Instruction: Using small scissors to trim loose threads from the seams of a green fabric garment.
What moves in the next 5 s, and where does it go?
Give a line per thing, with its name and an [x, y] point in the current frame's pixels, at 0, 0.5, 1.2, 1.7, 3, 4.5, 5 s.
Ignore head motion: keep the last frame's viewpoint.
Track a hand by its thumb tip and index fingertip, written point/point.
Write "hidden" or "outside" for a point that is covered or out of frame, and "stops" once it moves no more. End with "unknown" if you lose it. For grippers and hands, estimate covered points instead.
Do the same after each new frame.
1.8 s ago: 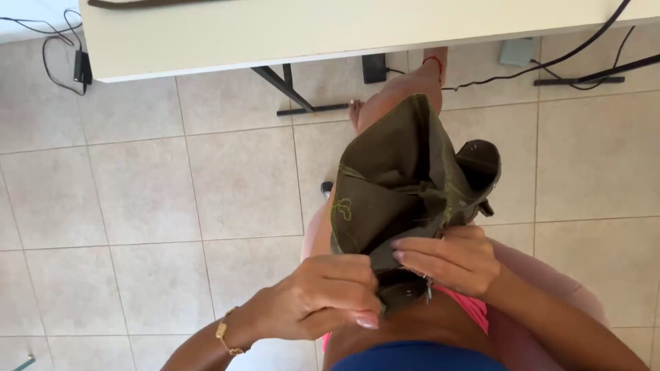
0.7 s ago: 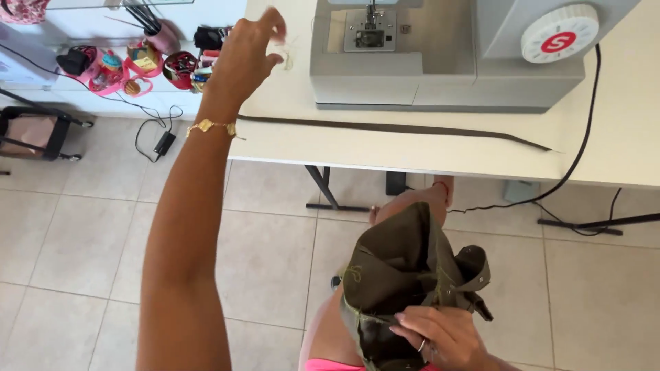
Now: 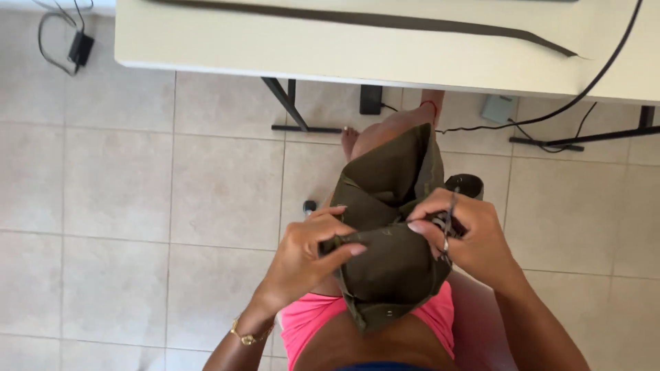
olive green fabric garment: [392, 222] [398, 215] [401, 217] [401, 221] [408, 215] [404, 215] [406, 222]
small metal scissors: [449, 223] [425, 262] [441, 244] [614, 223] [431, 279] [388, 286] [613, 205]
left hand: [365, 250]/[364, 241] [373, 243]/[383, 230] [368, 237]/[387, 224] [362, 261]/[363, 239] [368, 254]/[370, 248] [353, 265]/[358, 256] [376, 257]/[368, 244]
right hand: [412, 222]/[413, 223] [384, 235]/[395, 222] [398, 217]/[405, 219] [599, 206]/[598, 208] [391, 259]/[390, 245] [358, 249]/[359, 245] [588, 177]/[618, 169]

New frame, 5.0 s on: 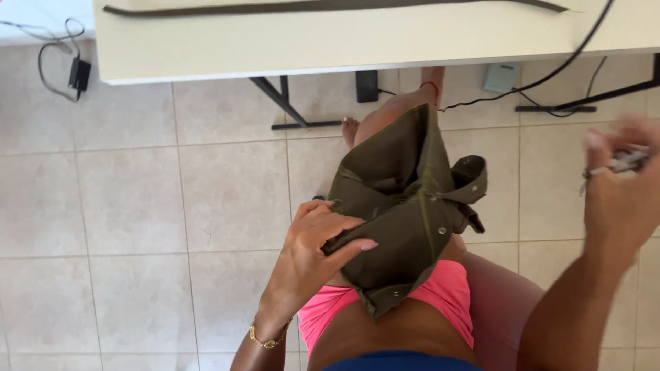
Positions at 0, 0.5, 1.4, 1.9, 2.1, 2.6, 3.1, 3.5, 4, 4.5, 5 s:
olive green fabric garment: [400, 206] [390, 219] [390, 218] [378, 203] [376, 203] [376, 200] [374, 201] [374, 197] [374, 200] stops
small metal scissors: [619, 164] [431, 156] [554, 182] [434, 254] [429, 252] [423, 242] [424, 245] [426, 249] stops
left hand: [373, 244]/[365, 232] [326, 224]/[330, 229] [419, 226]/[416, 229] [405, 220]/[409, 216] [397, 220]/[404, 214] [398, 219]/[404, 214] [399, 220]/[406, 219] [396, 221]/[402, 214] [396, 223]/[403, 212] [397, 224]/[403, 216] [399, 228]/[406, 217]
right hand: [590, 138]/[620, 125] [401, 170]/[395, 160] [475, 205]/[507, 148] [438, 287]/[426, 283] [431, 280]/[414, 282] [429, 257]/[398, 275] [433, 260]/[397, 279] [436, 268]/[403, 287] [436, 275]/[401, 288] [412, 271]/[401, 283] [441, 270]/[404, 284]

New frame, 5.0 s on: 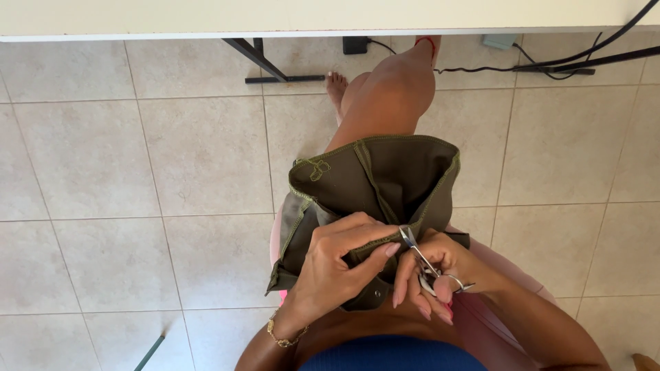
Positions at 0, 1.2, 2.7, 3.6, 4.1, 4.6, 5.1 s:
olive green fabric garment: [368, 210] [392, 211] [394, 220] [395, 222] [393, 224] [388, 224] [387, 224]
small metal scissors: [428, 265] [410, 295] [417, 302] [415, 302] [416, 297] [416, 300] [416, 305]
left hand: [395, 243]/[404, 230] [392, 256]/[407, 234] [387, 274]/[403, 255] [385, 274]/[397, 244] [382, 278]/[398, 248] [374, 275]/[385, 240] [372, 275]/[384, 239]
right hand: [442, 297]/[397, 299] [411, 315]/[374, 318] [433, 316]/[382, 331] [430, 315]/[381, 332] [430, 309]/[382, 323] [431, 311]/[381, 330] [427, 316]/[383, 335]

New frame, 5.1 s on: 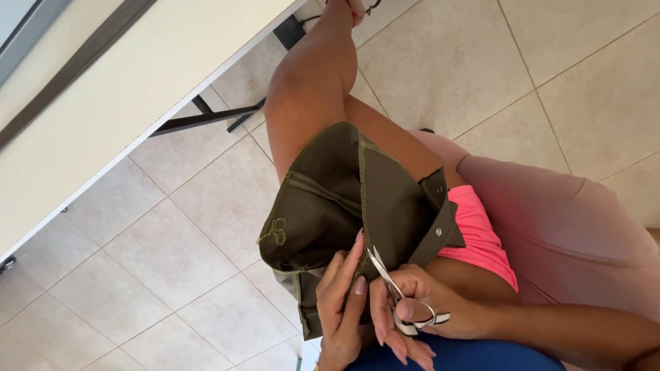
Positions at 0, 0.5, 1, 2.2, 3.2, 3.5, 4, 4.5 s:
small metal scissors: [397, 294] [397, 291] [394, 293] [396, 286] [397, 280] [393, 278] [394, 287] [396, 284]
left hand: [357, 276]/[356, 234] [356, 278]/[356, 235] [358, 276]/[358, 235] [361, 279]/[362, 235] [364, 285]/[361, 235] [361, 283]/[357, 231] [364, 293]/[361, 233] [365, 293]/[360, 231]
right hand: [399, 308]/[384, 332] [400, 306]/[385, 330] [393, 308]/[379, 327] [396, 299]/[381, 322] [402, 283]/[385, 317] [392, 283]/[379, 313] [391, 298]/[379, 323] [394, 290]/[378, 317]

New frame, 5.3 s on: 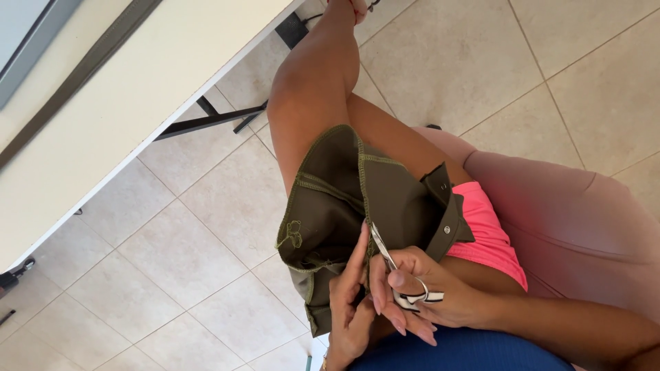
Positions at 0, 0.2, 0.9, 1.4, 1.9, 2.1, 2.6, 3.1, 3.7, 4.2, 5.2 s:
olive green fabric garment: [362, 218] [362, 218] [363, 220] [364, 220] [360, 223] [358, 223] [356, 226] [341, 223] [323, 231] [308, 237] [310, 233]
small metal scissors: [397, 272] [396, 271] [395, 265] [401, 256] [412, 257] [415, 256] [426, 245] [408, 217] [383, 183] [397, 237] [385, 231]
left hand: [373, 292]/[362, 224] [373, 292]/[366, 225] [374, 293]/[367, 228] [376, 294]/[370, 232] [381, 301]/[381, 238] [382, 302]/[380, 238] [386, 302]/[390, 247] [368, 288]/[344, 235] [374, 249]/[345, 224] [332, 233]/[341, 214] [338, 239]/[347, 210]
right hand: [391, 276]/[382, 304] [385, 273]/[382, 303] [387, 268]/[383, 297] [391, 259]/[386, 289] [390, 267]/[400, 288] [392, 279]/[403, 288] [399, 263]/[411, 275] [375, 238]/[343, 217] [355, 207]/[360, 200] [403, 289]/[395, 265] [381, 266]/[385, 262]

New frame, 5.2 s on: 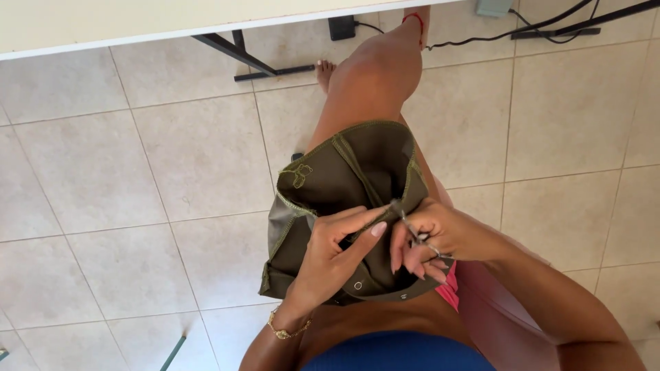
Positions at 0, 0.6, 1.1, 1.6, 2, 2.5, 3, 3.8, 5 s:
small metal scissors: [417, 237] [421, 248] [416, 241] [421, 250] [419, 245] [422, 249] [420, 248] [434, 234] [426, 253]
right hand: [404, 266]/[398, 265] [423, 279]/[398, 280] [414, 280]/[394, 272] [420, 289]/[398, 280] [425, 284]/[395, 276] [423, 291]/[400, 283] [425, 286]/[398, 281] [445, 277]/[416, 274] [438, 289]/[406, 287]

